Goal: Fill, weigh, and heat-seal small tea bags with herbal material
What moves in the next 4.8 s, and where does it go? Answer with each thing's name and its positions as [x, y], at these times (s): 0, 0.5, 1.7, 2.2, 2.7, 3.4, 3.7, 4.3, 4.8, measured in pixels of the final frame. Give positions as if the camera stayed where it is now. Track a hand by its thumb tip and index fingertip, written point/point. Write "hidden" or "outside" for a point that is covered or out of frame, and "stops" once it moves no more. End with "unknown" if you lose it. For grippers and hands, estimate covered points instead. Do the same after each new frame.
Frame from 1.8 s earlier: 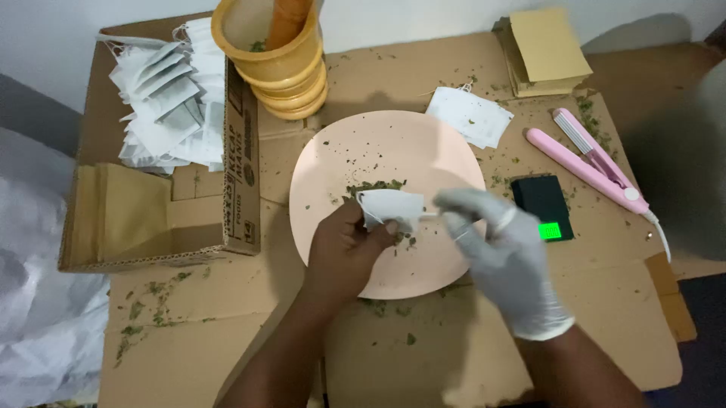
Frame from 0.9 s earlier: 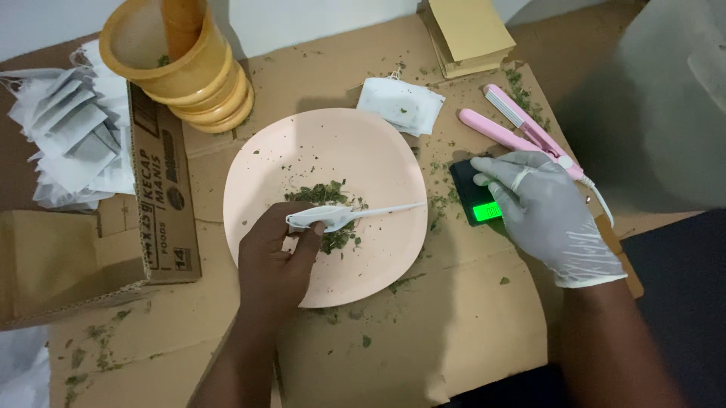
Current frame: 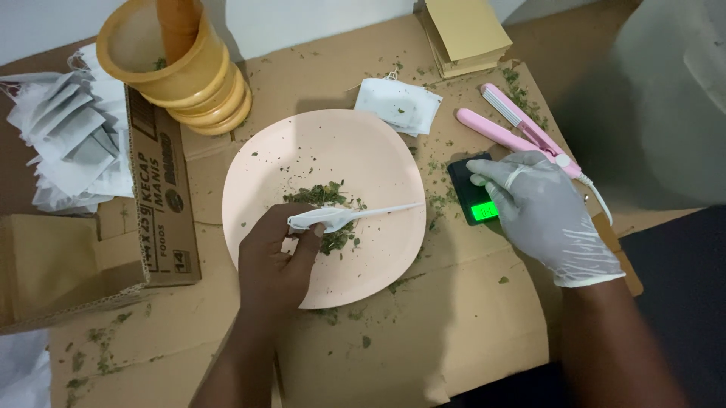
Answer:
white filled tea bag: [320, 218] [319, 220] [319, 222] [318, 225] [348, 228] [485, 166] [482, 167] [476, 170] [477, 171]
left hand: [317, 225]/[320, 216] [316, 226]/[321, 215] [316, 228]/[321, 215] [323, 231]/[327, 219] [362, 246]/[346, 216] [338, 240]/[336, 211] stops
right hand: [490, 182]/[472, 165] [491, 179]/[478, 148] [510, 201]/[501, 158] [482, 187]/[480, 150] [365, 249]/[359, 214] [500, 183]/[536, 200] [502, 180]/[527, 196] [502, 180]/[489, 136] [546, 136]/[543, 120]

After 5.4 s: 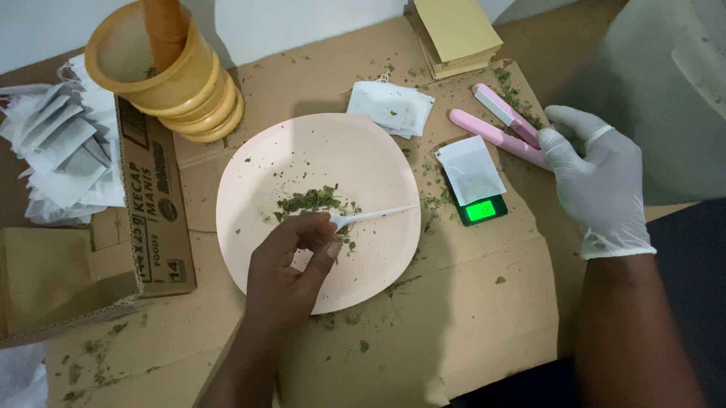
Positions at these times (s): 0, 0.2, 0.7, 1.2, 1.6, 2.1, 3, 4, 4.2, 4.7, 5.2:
white filled tea bag: [471, 170] [471, 170] [471, 170] [471, 170] [471, 170] [471, 170] [469, 166] [313, 209] [324, 213] [342, 221] [313, 205]
left hand: [334, 245]/[331, 224] [334, 245]/[332, 221] [334, 244]/[332, 223] [335, 245]/[332, 223] [334, 246]/[332, 226] [335, 245]/[331, 226] [335, 245]/[333, 226] [316, 235]/[312, 219] [321, 250]/[318, 225] [327, 244]/[299, 196] [308, 232]/[307, 220]
right hand: [548, 132]/[549, 112] [549, 132]/[549, 112] [548, 133]/[549, 113] [548, 133]/[547, 113] [549, 133]/[547, 113] [503, 152]/[503, 129] [503, 155]/[469, 116] [336, 254]/[333, 226] [336, 257]/[340, 207] [362, 236]/[372, 191] [476, 153]/[476, 92]

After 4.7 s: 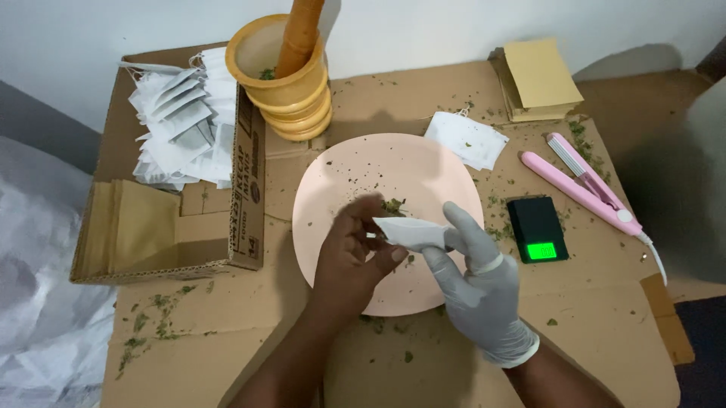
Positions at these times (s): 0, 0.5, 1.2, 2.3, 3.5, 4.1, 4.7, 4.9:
white filled tea bag: [412, 232] [385, 212] [394, 215] [402, 238] stops
pink heat-sealing iron: [584, 186] [584, 186] [582, 165] [451, 229] [452, 231] [454, 231] stops
left hand: [401, 250]/[380, 202] [381, 236]/[381, 225] [374, 232]/[381, 215] [391, 245]/[394, 243] [393, 248]/[396, 247] [398, 248]/[400, 244] stops
right hand: [432, 249]/[453, 209] [548, 195]/[560, 139] [588, 204]/[612, 144] [462, 252]/[463, 212] [461, 253]/[465, 217] [464, 252]/[466, 222] [468, 248]/[470, 220] [467, 249]/[472, 219]

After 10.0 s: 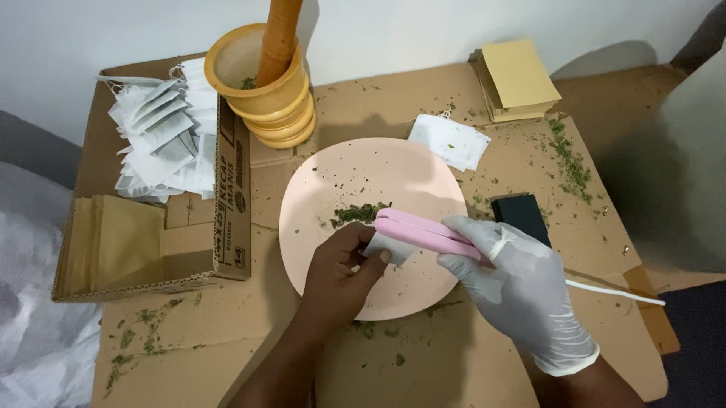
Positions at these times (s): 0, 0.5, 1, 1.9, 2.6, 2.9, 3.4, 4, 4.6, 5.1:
white filled tea bag: [391, 246] [391, 246] [390, 248] [390, 251] [394, 238] [394, 237] [393, 237] [398, 249] [359, 244] [312, 308]
pink heat-sealing iron: [434, 236] [434, 236] [432, 238] [432, 239] [516, 189] [566, 187] [561, 190] [565, 201] stops
white plastic spoon: hidden hidden hidden hidden [437, 235] [437, 235] [437, 235] [418, 236] [401, 236] [394, 237]
left hand: [383, 254]/[387, 247] [385, 253]/[386, 249] [385, 255]/[386, 249] [387, 255]/[385, 259] [382, 251]/[379, 261] [381, 251]/[381, 257] [382, 251]/[384, 253] [387, 254]/[391, 252] [336, 235]/[341, 229] [302, 295]/[305, 290]
right hand: [447, 256]/[450, 225] [446, 255]/[448, 226] [443, 260]/[447, 226] [442, 259]/[445, 227] [516, 212]/[522, 173] [562, 204]/[579, 183] [558, 194]/[570, 206] [414, 253]/[410, 246] [419, 244]/[416, 227] [432, 240]/[427, 224]

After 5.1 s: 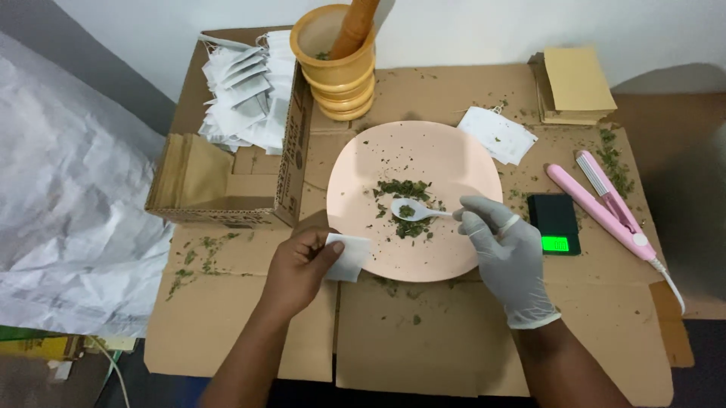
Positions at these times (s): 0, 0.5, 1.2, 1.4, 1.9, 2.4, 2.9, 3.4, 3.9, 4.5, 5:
kraft paper sachet: [579, 78] [579, 78] [571, 76] [570, 74] [510, 77] [427, 151] [378, 161] [371, 159] [376, 162] stops
kraft paper sachet: hidden hidden hidden hidden [510, 141] [503, 140] [503, 140] [504, 144] [602, 46] [570, 70] [557, 55]
left hand: [341, 245]/[344, 242] [330, 237]/[328, 217] [323, 236]/[315, 223] [321, 237]/[316, 226] [329, 237]/[325, 222] [404, 175]/[399, 143] [367, 171]/[369, 166] [363, 167]/[364, 168] [345, 178]/[363, 166] [368, 170]/[369, 159] [375, 169]/[369, 150]
right hand: [465, 216]/[463, 201] [511, 196]/[505, 181] [576, 111]/[571, 108] [583, 112]/[570, 105] [550, 110]/[532, 122] [453, 160]/[452, 151] [456, 169]/[467, 140] [477, 176]/[489, 169] [603, 82]/[581, 65] [564, 117]/[561, 76] [402, 167]/[394, 140]

